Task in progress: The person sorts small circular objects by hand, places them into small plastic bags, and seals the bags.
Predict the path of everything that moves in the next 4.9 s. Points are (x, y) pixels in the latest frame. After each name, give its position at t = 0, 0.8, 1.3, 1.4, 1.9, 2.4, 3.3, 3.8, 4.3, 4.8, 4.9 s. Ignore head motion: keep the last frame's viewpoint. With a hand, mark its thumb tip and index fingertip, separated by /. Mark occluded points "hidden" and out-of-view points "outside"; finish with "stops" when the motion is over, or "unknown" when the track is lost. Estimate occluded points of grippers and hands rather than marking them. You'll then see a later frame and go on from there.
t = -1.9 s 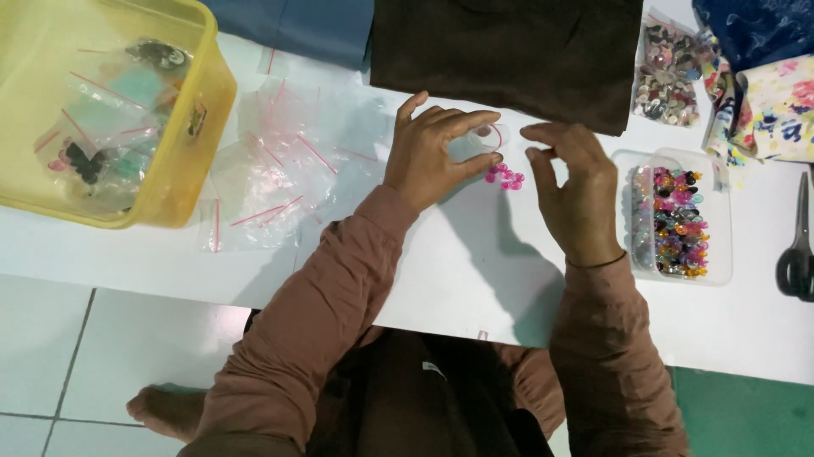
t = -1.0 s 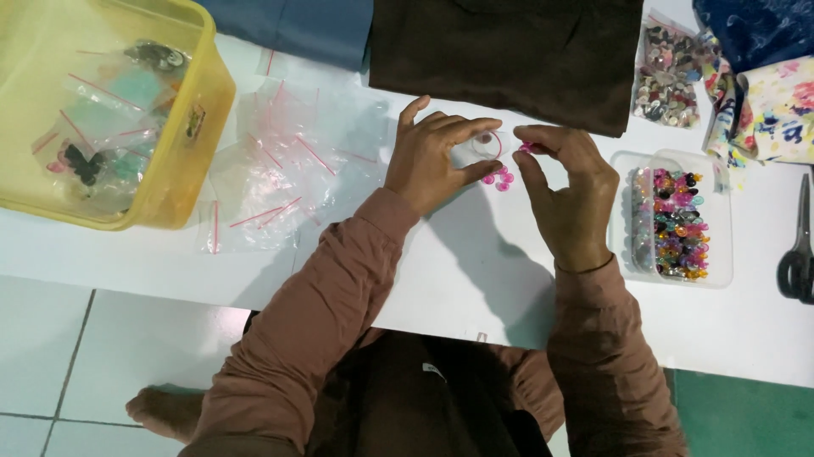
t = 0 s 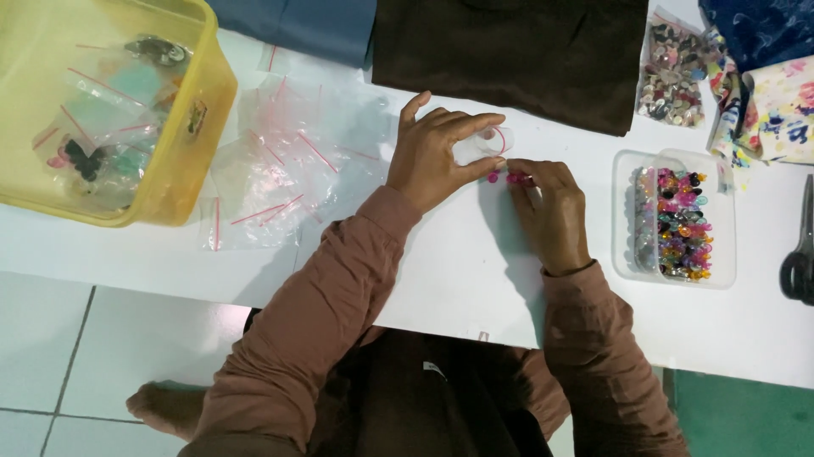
small clear zip bag: (481, 145) (482, 148) (483, 149) (485, 149) (494, 159) (505, 180) (520, 183) (517, 184) (516, 185) (518, 168) (514, 167)
bunch of pink buttons: (509, 178) (507, 144) (463, 159) (465, 159) (480, 166) (504, 196) (520, 198) (516, 198) (516, 198) (515, 183) (513, 182)
left hand: (500, 162)/(503, 118) (508, 167)/(502, 132) (505, 168)/(512, 121) (508, 169)/(513, 123) (510, 174)/(507, 140) (513, 151)/(539, 127) (521, 163)/(518, 158) (519, 163)/(516, 162) (515, 161)/(513, 163) (515, 149)/(512, 147) (514, 149)/(512, 146)
right hand: (516, 183)/(513, 165) (510, 146)/(515, 124) (502, 187)/(488, 183) (507, 188)/(496, 187) (528, 152)/(520, 143) (521, 162)/(514, 142) (535, 161)/(535, 158) (529, 164)/(532, 164) (529, 164)/(532, 166) (543, 152)/(541, 151) (542, 152)/(540, 152)

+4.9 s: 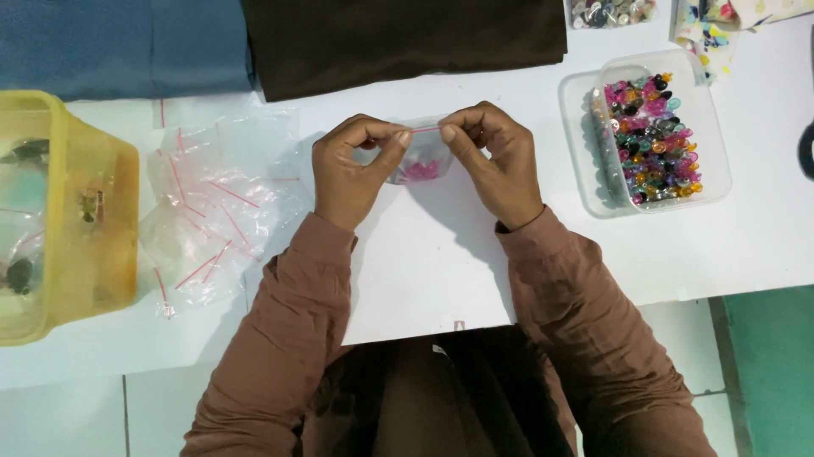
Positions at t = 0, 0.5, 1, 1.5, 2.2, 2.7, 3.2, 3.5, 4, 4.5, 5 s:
small clear zip bag: (418, 152) (419, 152) (425, 141) (428, 118) (409, 137) (417, 152) (429, 125) (431, 114) (427, 121) (406, 121) (422, 137)
bunch of pink buttons: (420, 170) (417, 169) (418, 165) (403, 147) (413, 114) (421, 133) (438, 118) (441, 112) (433, 127) (412, 115) (427, 139)
left hand: (411, 134)/(408, 131) (409, 137)/(404, 134) (438, 175)/(432, 151) (423, 155)/(412, 118) (392, 126)/(394, 86) (408, 145)/(409, 97) (422, 159)/(414, 113) (398, 130)/(403, 124) (382, 121)/(393, 126) (371, 111)/(406, 115) (412, 152)/(423, 114)
right hand: (442, 127)/(441, 127) (441, 128)/(440, 130) (453, 116)/(448, 116) (436, 136)/(442, 122) (448, 151)/(419, 158) (435, 132)/(437, 114) (459, 111)/(461, 106) (468, 110)/(467, 100) (469, 106)/(466, 113) (430, 135)/(431, 133) (452, 121)/(450, 104)

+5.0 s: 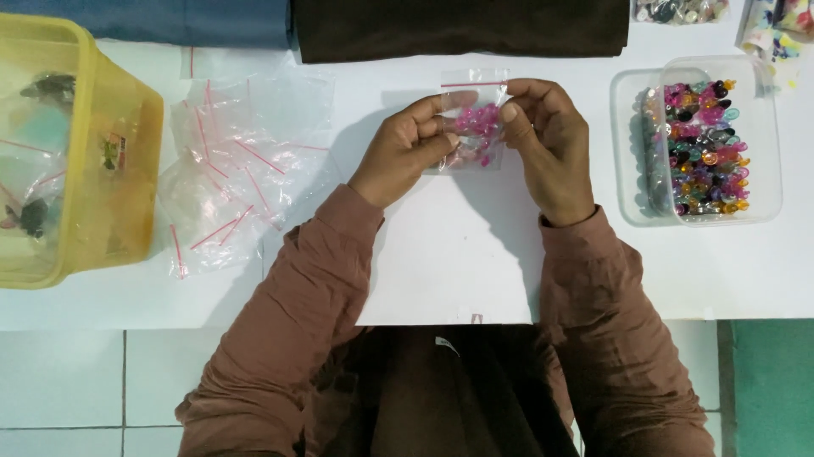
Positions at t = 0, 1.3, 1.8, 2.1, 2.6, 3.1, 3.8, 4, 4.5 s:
small clear zip bag: (472, 122) (462, 150) (457, 136) (367, 163) outside outside hidden hidden hidden
bunch of pink buttons: (477, 124) (458, 167) (440, 157) (359, 176) outside outside hidden hidden hidden
left hand: (457, 137)/(474, 97) (463, 125)/(460, 125) (442, 127)/(450, 117) (328, 155)/(342, 143) outside (19, 247)/(28, 214) (664, 214)/(702, 186) (682, 166)/(705, 176) (680, 127)/(736, 110)
right hand: (508, 108)/(506, 90) (480, 124)/(485, 124) (464, 153)/(475, 147) (399, 162)/(402, 146) outside (195, 195)/(116, 175) (777, 186)/(787, 143) (789, 196)/(778, 143) (743, 181)/(738, 160)

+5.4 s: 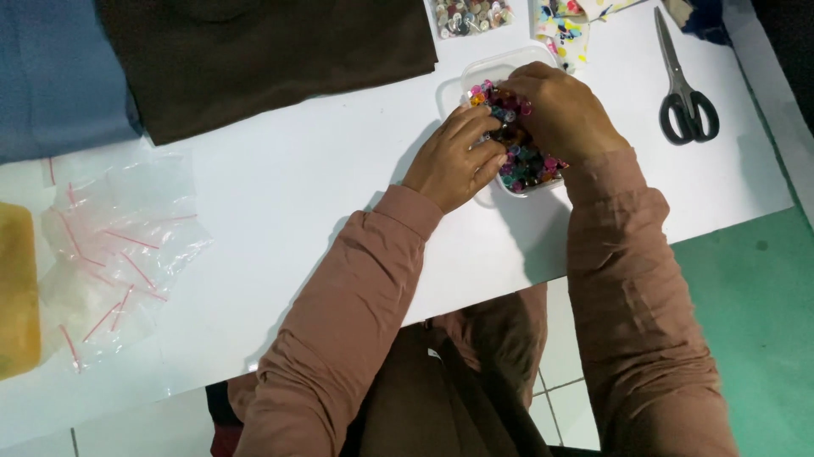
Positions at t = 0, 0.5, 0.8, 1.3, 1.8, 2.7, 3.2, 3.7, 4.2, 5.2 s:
bunch of pink buttons: (516, 103) (531, 110) (538, 103) (540, 102) (534, 99) (508, 117) (481, 116) (479, 117) (477, 118) (350, 156)
left hand: (502, 154)/(500, 150) (500, 154)/(499, 151) (500, 155)/(502, 152) (500, 156)/(501, 152) (500, 155)/(509, 142) (493, 90)/(513, 79) (476, 86)/(490, 72) (471, 88)/(489, 72) (470, 88)/(487, 72) (316, 142)/(330, 107)
right hand: (534, 116)/(499, 82) (527, 126)/(519, 112) (532, 113)/(524, 100) (549, 93)/(538, 78) (534, 107)/(533, 90) (534, 96)/(518, 75) (520, 133)/(502, 121) (545, 117)/(523, 102) (507, 132)/(498, 126) (366, 155)/(361, 141)

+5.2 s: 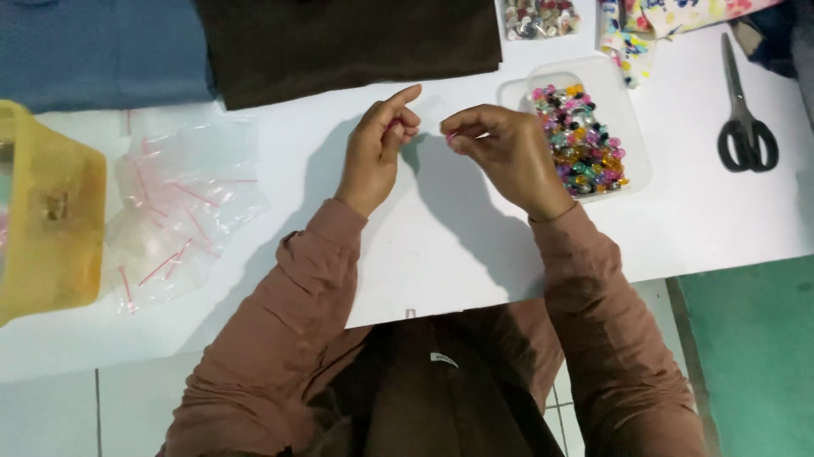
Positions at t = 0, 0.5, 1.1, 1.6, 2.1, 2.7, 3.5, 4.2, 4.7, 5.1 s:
bunch of pink buttons: (424, 141) (361, 153) (343, 151) (350, 155) (348, 155) (343, 157) (364, 152) stops
left hand: (398, 123)/(416, 91) (355, 163)/(361, 110) (354, 175)/(345, 114) (360, 168)/(362, 126) (353, 169)/(354, 127) (345, 173)/(346, 129) (353, 160)/(351, 147) (354, 165)/(350, 140) stops
right hand: (447, 141)/(445, 126) (368, 169)/(356, 135) (372, 156)/(360, 151) (368, 155)/(360, 147) (370, 156)/(366, 154) (363, 168)/(349, 158) (403, 135)/(385, 127) (391, 162)/(377, 141) (389, 160)/(379, 129) (391, 165)/(374, 137)

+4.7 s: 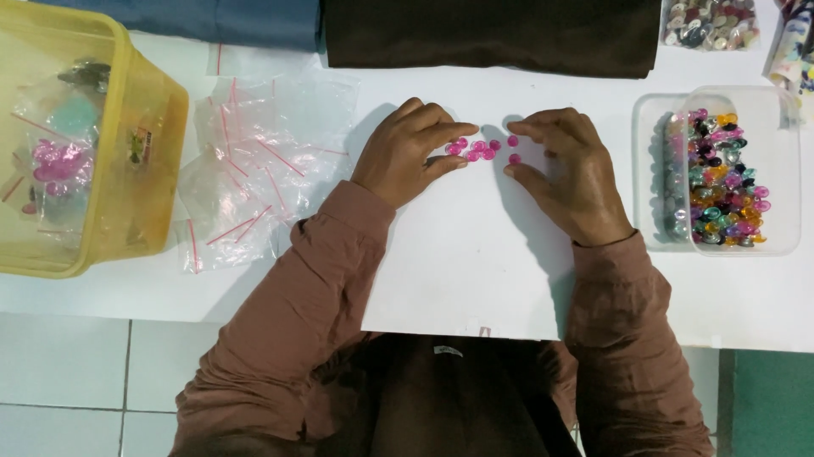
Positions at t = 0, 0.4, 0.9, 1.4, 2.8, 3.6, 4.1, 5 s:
left hand: (464, 161)/(475, 132) (464, 160)/(474, 132) (466, 159)/(476, 132) (461, 154)/(461, 145) (458, 155)/(454, 147) (466, 163)/(468, 141) (466, 165)/(473, 139) (467, 158)/(471, 147)
right hand: (512, 166)/(512, 129) (509, 170)/(501, 136) (502, 170)/(500, 135) (492, 170)/(488, 144) (515, 167)/(516, 145) (510, 160)/(505, 143) (503, 159)/(501, 145) (497, 161)/(491, 147)

